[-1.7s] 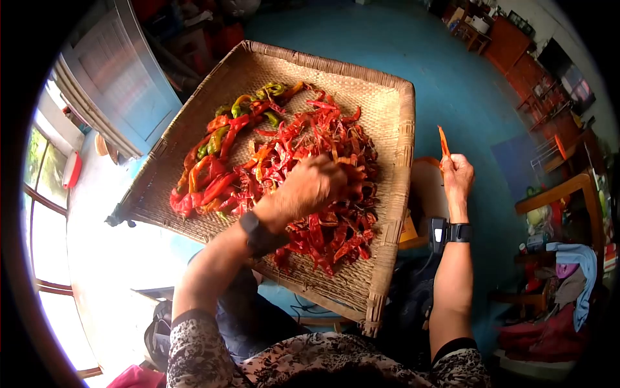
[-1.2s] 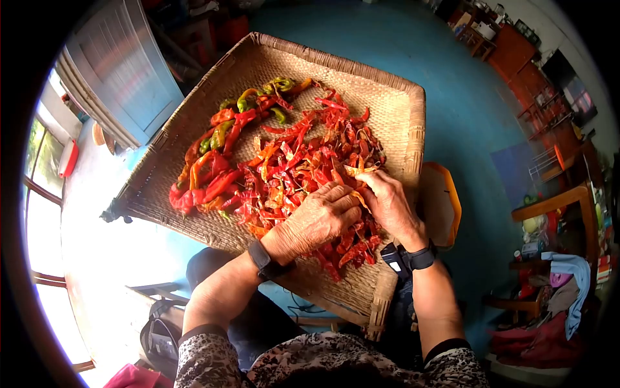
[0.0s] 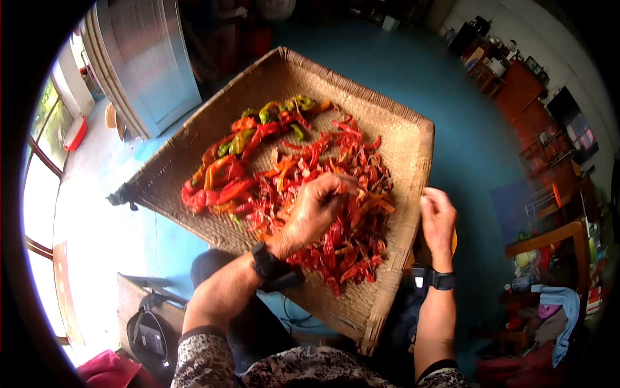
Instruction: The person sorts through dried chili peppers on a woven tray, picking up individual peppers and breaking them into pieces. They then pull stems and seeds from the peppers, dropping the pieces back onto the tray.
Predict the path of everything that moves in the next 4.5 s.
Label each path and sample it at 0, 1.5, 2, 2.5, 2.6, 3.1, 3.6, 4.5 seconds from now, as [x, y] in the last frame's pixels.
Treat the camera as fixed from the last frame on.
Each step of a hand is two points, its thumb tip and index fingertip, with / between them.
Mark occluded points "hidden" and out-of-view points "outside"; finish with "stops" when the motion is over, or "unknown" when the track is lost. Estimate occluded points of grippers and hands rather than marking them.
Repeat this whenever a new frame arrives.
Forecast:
mottled red dried chili: hidden [378, 181] [471, 195] [466, 191] hidden hidden hidden hidden
wrinkled yellow-orange dried chili: hidden hidden [361, 196] [358, 184] [354, 176] [354, 182] [361, 183] [354, 180]
tapered orange dried chili: hidden hidden [380, 201] [380, 201] [380, 201] [370, 194] [457, 189] hidden
left hand: [341, 191]/[353, 190] [357, 191]/[371, 181] [348, 222]/[360, 199] [343, 198]/[337, 191] [340, 192]/[333, 189] [342, 196]/[333, 196] [349, 195]/[341, 193] [336, 193]/[331, 189]
right hand: [423, 198]/[426, 189] [348, 215]/[347, 204] [459, 196]/[455, 202] [454, 195]/[455, 196] [454, 194]/[464, 191] [391, 201]/[393, 195] [465, 196]/[465, 194] [385, 201]/[381, 192]

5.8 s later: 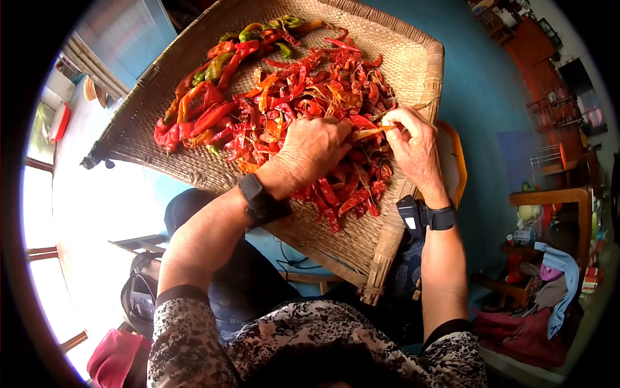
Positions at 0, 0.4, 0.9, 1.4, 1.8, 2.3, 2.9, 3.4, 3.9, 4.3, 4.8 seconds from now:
wrinkled yellow-orange dried chili: [366, 133] [338, 78] [351, 135] [345, 99] [356, 101] [342, 99] [354, 102] [356, 103] [326, 76] [328, 77] [349, 90]
pale orange dried chili: hidden hidden [371, 117] [476, 124] hidden hidden hidden hidden hidden hidden hidden
red-orange dried chili: hidden hidden hidden hidden hidden [362, 113] [399, 114] hidden hidden hidden hidden
slender orange dried chili: hidden hidden hidden hidden hidden hidden hidden hidden [332, 142] [408, 119] hidden
left hand: [348, 143]/[338, 131] [335, 96]/[323, 102] [340, 135]/[335, 125] [337, 110]/[331, 111] [350, 109]/[337, 113] [339, 107]/[333, 105] [346, 112]/[338, 113] [347, 112]/[340, 111] [327, 88]/[330, 90] [330, 89]/[331, 92] [346, 100]/[346, 104]
right hand: [388, 121]/[387, 117] [377, 108]/[376, 88] [367, 134]/[368, 124] [471, 126]/[468, 124] [408, 128]/[405, 101] [378, 132]/[371, 116] [423, 122]/[418, 116] [447, 123]/[451, 116] [357, 123]/[357, 116] [438, 109]/[435, 98] [433, 124]/[438, 116]

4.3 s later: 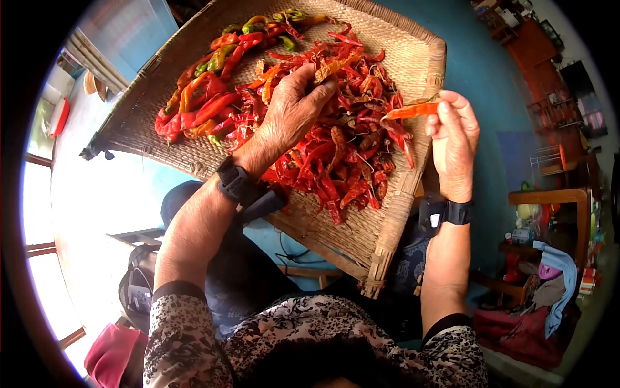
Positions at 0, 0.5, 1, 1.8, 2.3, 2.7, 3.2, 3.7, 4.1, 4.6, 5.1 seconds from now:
wrinkled yellow-orange dried chili: [332, 68] [353, 81] [339, 77] [352, 82] [345, 81] [354, 92] [355, 90] [359, 91] [368, 98] [355, 86] [372, 115]
red dried chili: hidden hidden hidden [392, 108] [439, 97] hidden hidden hidden hidden hidden hidden
broad red dried chili: hidden hidden hidden hidden hidden hidden [370, 135] [433, 128] hidden hidden hidden
left hand: [335, 79]/[335, 83] [350, 91]/[350, 95] [337, 88]/[337, 93] [349, 93]/[347, 99] [339, 93]/[340, 95] [349, 102]/[346, 105] [347, 101]/[345, 103] [350, 102]/[348, 102] [360, 107]/[362, 111] [355, 94]/[347, 102] [361, 120]/[356, 119]
right hand: [441, 102]/[438, 91] [436, 118]/[440, 110] [396, 103]/[392, 102] [395, 117]/[403, 116] [438, 100]/[437, 99] [462, 121]/[468, 114] [379, 142]/[382, 128] [440, 125]/[442, 112] [400, 128]/[403, 114] [417, 104]/[419, 111] [395, 130]/[400, 105]

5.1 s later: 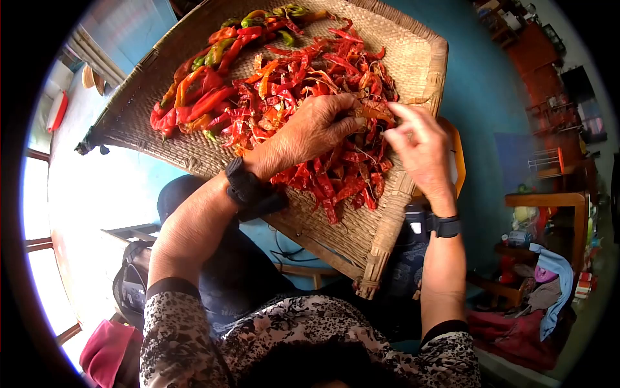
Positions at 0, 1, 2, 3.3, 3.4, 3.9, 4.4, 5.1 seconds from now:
bright red dried chili: hidden hidden hidden [369, 119] [402, 107] hidden hidden hidden
orange dried chili: hidden hidden hidden hidden hidden [333, 110] [410, 95] hidden
left hand: [359, 118]/[354, 116] [324, 104]/[331, 93] [337, 104]/[343, 91] [327, 82]/[332, 65] [331, 82]/[334, 72] [351, 78]/[350, 80] [349, 81]/[347, 64] [356, 108]/[357, 100]
right hand: [394, 128]/[400, 102] [366, 139]/[372, 134] [436, 119]/[442, 128] [364, 136]/[367, 130] [389, 120]/[390, 121] [411, 113]/[416, 96] [400, 96]/[396, 92] [369, 127]/[371, 109]

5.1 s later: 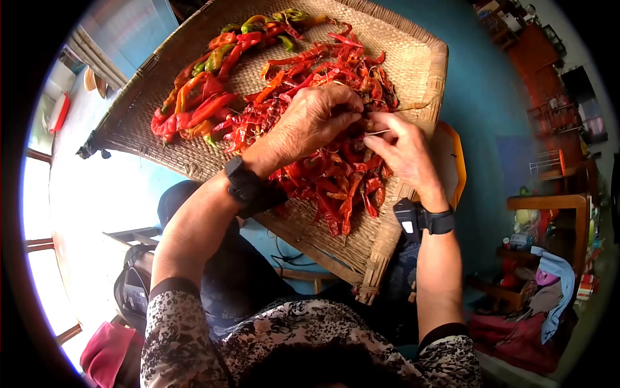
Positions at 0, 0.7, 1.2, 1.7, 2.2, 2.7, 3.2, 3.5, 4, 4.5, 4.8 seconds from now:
dark red dried chili: [366, 120] [449, 93] hidden hidden hidden hidden hidden hidden hidden hidden hidden
dark red dried chili: hidden hidden hidden [361, 125] [468, 119] hidden hidden hidden hidden hidden hidden
curved red-orange chili: hidden hidden hidden hidden hidden hidden hidden hidden hidden [331, 80] [352, 88]
left hand: [354, 114]/[356, 106] [344, 126]/[348, 104] [337, 141]/[339, 130] [351, 111]/[348, 107] [344, 105]/[348, 95] [359, 117]/[364, 101] [354, 100]/[362, 87] [315, 114]/[321, 98] [326, 85]/[333, 77] [332, 93]/[339, 64] [351, 105]/[360, 72]
right hand: [368, 133]/[370, 115] [453, 112]/[452, 113] [364, 161]/[358, 152] [368, 142]/[372, 123] [461, 122]/[465, 118] [361, 125]/[361, 108] [371, 124]/[372, 122] [373, 135]/[373, 126] [364, 125]/[351, 114] [451, 107]/[449, 103] [434, 122]/[441, 107]

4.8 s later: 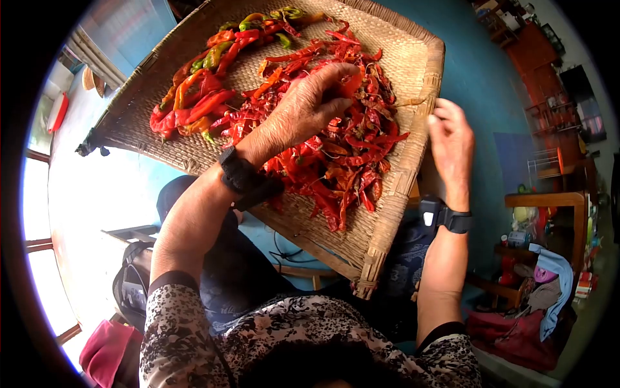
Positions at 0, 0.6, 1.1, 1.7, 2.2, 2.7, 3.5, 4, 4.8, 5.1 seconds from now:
curved red-orange chili: [349, 83] [318, 63] [373, 106] [466, 113] hidden hidden hidden hidden hidden hidden
large red chili: hidden hidden hidden hidden hidden [326, 105] [392, 91] [458, 128] hidden hidden
thin brownish dried chili: hidden hidden hidden hidden hidden hidden hidden hidden [438, 85] [457, 122]
left hand: [347, 100]/[356, 68] [327, 72]/[326, 53] [361, 112]/[358, 109] [327, 115]/[319, 98] [328, 108]/[330, 97] [328, 83]/[327, 66] [355, 142]/[345, 120] [346, 144]/[346, 136] [307, 119]/[314, 102] [303, 130]/[310, 124]
right hand: [430, 117]/[438, 102] [420, 93]/[413, 95] [383, 117]/[386, 111] [461, 109]/[464, 108] [376, 144]/[371, 134] [454, 110]/[453, 106] [391, 91]/[387, 85] [458, 121]/[465, 117] [419, 91]/[409, 82] [458, 123]/[464, 117]

